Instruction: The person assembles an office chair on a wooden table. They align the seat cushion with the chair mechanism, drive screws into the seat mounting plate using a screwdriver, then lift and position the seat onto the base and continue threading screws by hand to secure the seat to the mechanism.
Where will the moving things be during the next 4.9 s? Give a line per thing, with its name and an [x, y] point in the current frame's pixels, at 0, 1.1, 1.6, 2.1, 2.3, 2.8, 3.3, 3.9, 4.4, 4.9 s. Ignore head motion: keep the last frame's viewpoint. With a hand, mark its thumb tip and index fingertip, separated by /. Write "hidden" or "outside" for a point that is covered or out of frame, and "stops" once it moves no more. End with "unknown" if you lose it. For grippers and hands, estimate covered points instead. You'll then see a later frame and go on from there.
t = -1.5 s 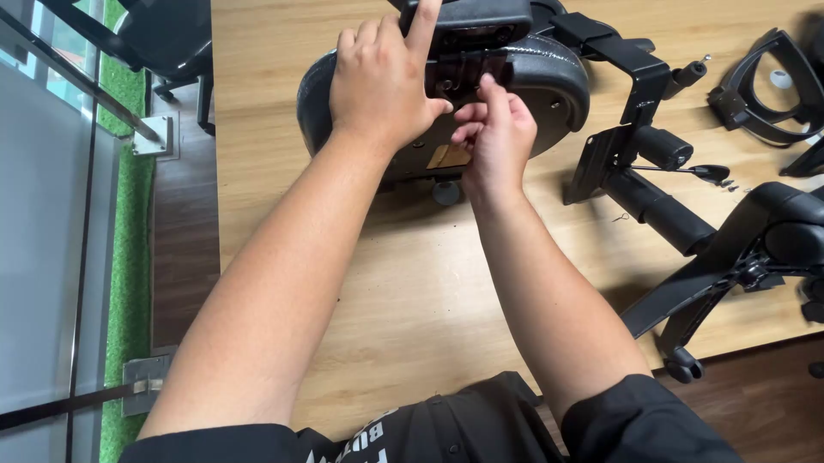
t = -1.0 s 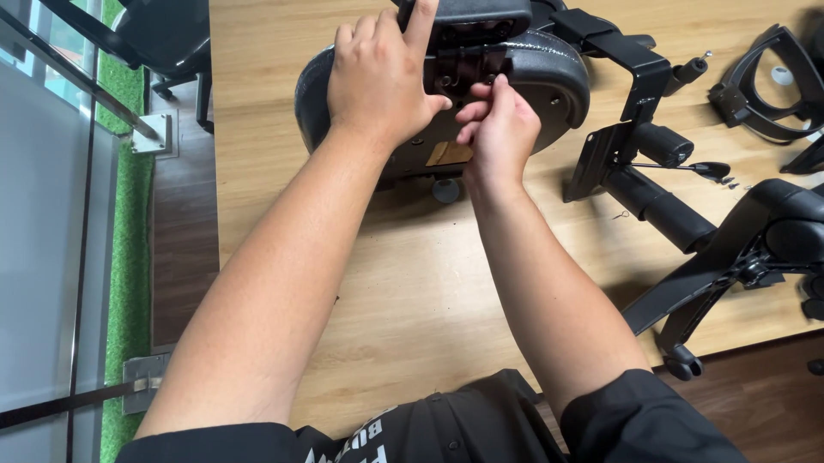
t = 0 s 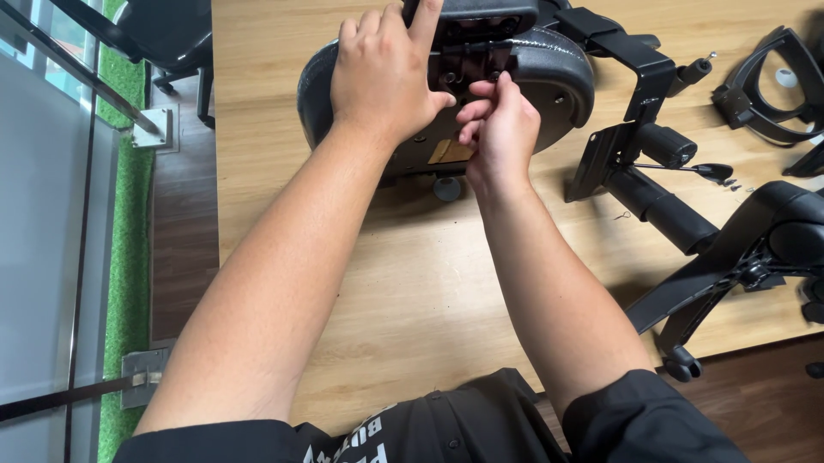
small black screw: hidden hidden hidden [396, 216] [463, 157] [467, 101] [465, 95] [468, 94] [468, 93] [462, 96]
left hand: [445, 97]/outside [460, 93]/[431, 51] unknown
right hand: [507, 73]/[476, 88] [345, 248]/[349, 235] [308, 286]/[314, 247] [394, 214]/[398, 211] [464, 155]/[467, 150] [468, 111]/[471, 101] [467, 104]/[468, 93] [467, 100]/[474, 93] [473, 88]/[452, 117] [470, 94]/[458, 111]

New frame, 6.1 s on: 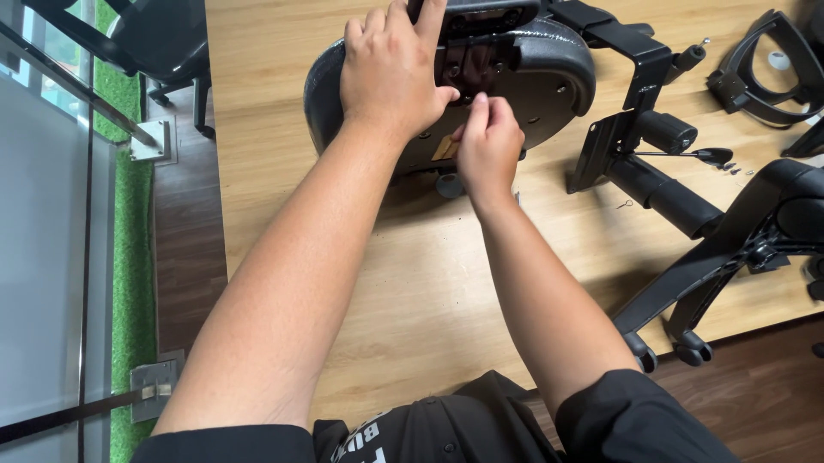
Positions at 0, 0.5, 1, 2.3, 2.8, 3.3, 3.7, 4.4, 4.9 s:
orange and blue screwdriver: [518, 198] [518, 198] [518, 198] hidden [521, 232] [515, 226] [549, 167] [541, 156] [536, 152]
left hand: [450, 92]/outside [450, 93]/outside [450, 91]/outside [447, 87]/outside [452, 88]/[425, 1] [452, 88]/outside [456, 89]/outside [450, 88]/outside [451, 91]/outside
right hand: [477, 94]/[465, 120] [462, 98]/[474, 105] [472, 93]/[475, 106] [461, 99]/[472, 108] [512, 204]/[522, 208] [507, 230]/[518, 232] [539, 181]/[550, 164] [530, 163]/[535, 155] [535, 158]/[530, 157]

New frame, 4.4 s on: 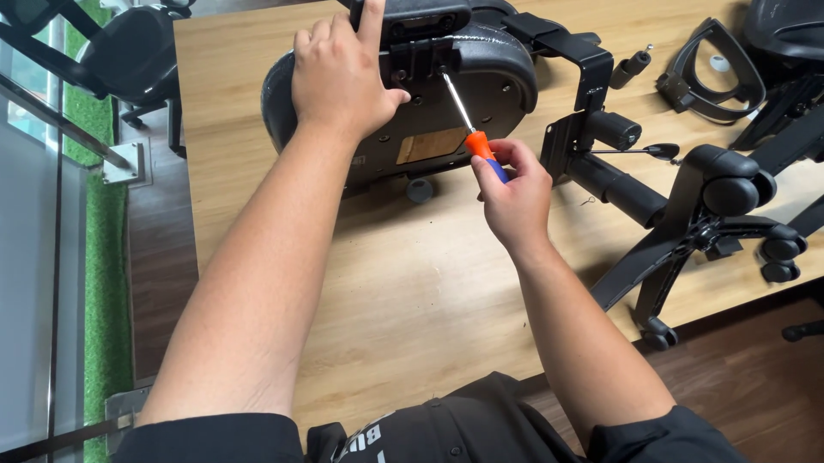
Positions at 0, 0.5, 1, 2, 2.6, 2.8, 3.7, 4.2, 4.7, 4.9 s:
orange and blue screwdriver: [479, 147] [475, 143] [467, 142] [481, 127] [482, 127] [482, 124] [477, 123] stops
left hand: [401, 93]/outside [402, 96]/outside [400, 97]/outside [403, 94]/[369, 14] [399, 94]/outside [400, 97]/outside [400, 95]/outside [401, 96]/[373, 2] [403, 98]/outside [402, 96]/outside
right hand: [477, 157]/[481, 149] [479, 152]/[477, 151] [475, 152]/[475, 143] [499, 159]/[524, 146] [503, 153]/[517, 154] [512, 155]/[516, 170] [502, 154]/[522, 151] [508, 159]/[517, 165] [487, 155]/[513, 156] [505, 154]/[505, 179]

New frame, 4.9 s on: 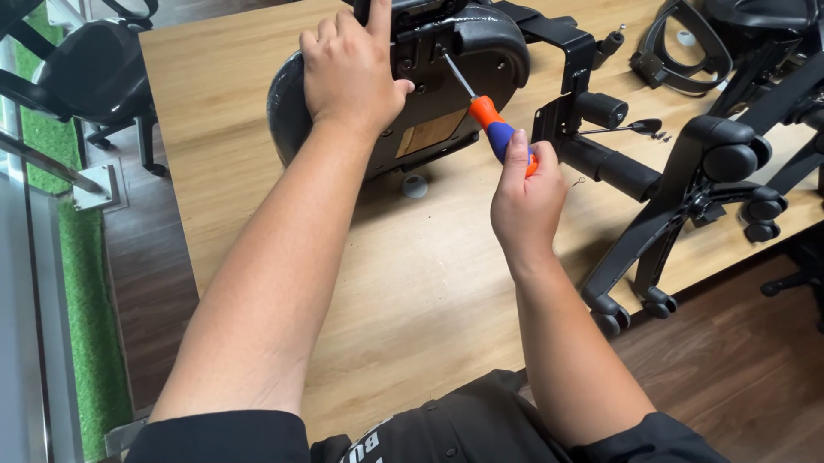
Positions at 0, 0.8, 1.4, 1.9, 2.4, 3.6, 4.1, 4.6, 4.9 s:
orange and blue screwdriver: [485, 113] [484, 114] [485, 117] [473, 134] [456, 131] [461, 126] stops
right hand: [516, 137]/[516, 162] [482, 138]/[510, 139] [484, 139]/[507, 143] [479, 155]/[492, 164] [462, 151]/[473, 166] [474, 142]/[477, 159] stops

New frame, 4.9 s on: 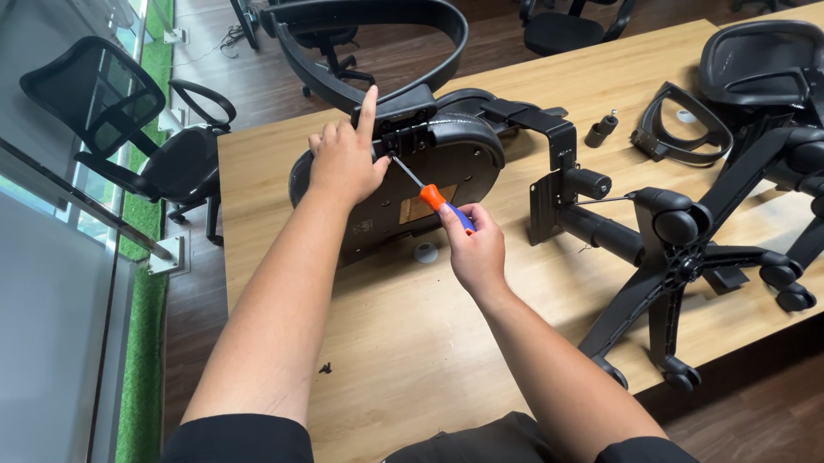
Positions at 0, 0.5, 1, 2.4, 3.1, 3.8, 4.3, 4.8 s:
right hand: [444, 207]/[447, 223] [444, 207]/[445, 221] [423, 219]/[446, 212] [429, 216]/[450, 197] [438, 203]/[465, 189] [449, 213]/[453, 222] [442, 220]/[445, 227] [432, 219]/[454, 208]

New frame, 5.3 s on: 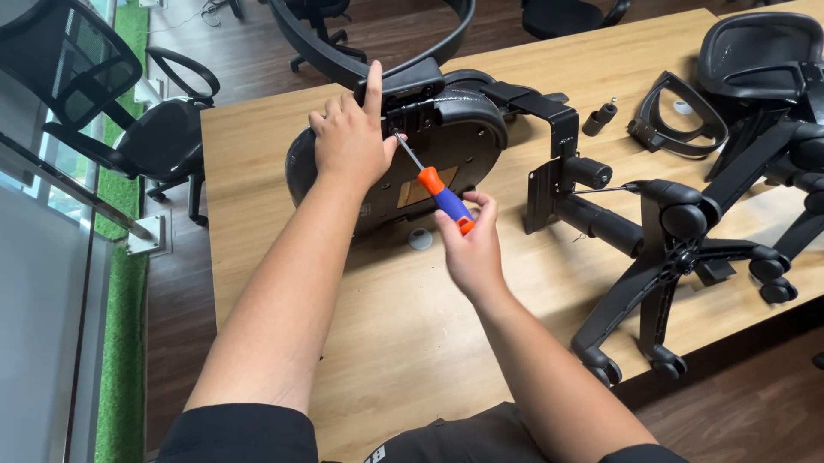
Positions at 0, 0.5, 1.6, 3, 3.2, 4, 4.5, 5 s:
orange and blue screwdriver: [431, 181] [428, 179] [427, 182] [439, 204] stops
right hand: [441, 204]/[460, 199] [435, 210]/[456, 198] [441, 191]/[447, 217] [446, 214]/[445, 227] [445, 214]/[446, 226] [470, 205]/[466, 214] [468, 217]/[467, 218] [473, 218]/[463, 231]

